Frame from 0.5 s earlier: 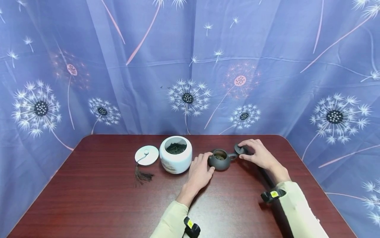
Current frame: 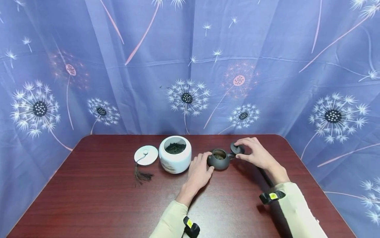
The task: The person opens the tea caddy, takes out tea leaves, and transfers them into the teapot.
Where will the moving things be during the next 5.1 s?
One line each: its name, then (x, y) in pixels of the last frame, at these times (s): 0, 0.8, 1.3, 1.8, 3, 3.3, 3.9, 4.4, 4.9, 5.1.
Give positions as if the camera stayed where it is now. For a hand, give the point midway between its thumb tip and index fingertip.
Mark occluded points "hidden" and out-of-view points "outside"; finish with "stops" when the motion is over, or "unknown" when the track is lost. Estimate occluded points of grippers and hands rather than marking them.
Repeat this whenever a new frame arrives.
dark clay teapot lid: (237, 149) (225, 151) (219, 153) stops
left hand: (214, 160) (214, 160) (214, 159) (214, 160) (214, 153) (213, 150) (201, 141) (182, 135) (168, 135) (164, 136)
right hand: (238, 151) (227, 153) (221, 155) (220, 156) (216, 152) (214, 151) (204, 150) (196, 151) (191, 152) (189, 153)

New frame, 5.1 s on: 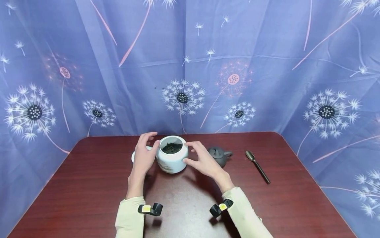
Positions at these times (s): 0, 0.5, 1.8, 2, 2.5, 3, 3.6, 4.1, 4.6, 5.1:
white tea caddy lid with tassel: (141, 155) (141, 155) (145, 153) (146, 153) (146, 153) (146, 146) (146, 137) (156, 135) (166, 137) (172, 139)
left hand: (160, 137) (151, 142) (151, 153) (150, 153) (150, 154) (150, 147) (152, 138) (161, 137) (172, 139) (177, 141)

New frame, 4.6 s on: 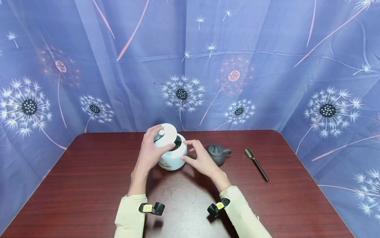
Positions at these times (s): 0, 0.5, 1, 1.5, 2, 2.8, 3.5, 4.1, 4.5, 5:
white tea caddy lid with tassel: (166, 135) (171, 137) (173, 138) stops
left hand: (171, 136) (176, 138) (178, 139) stops

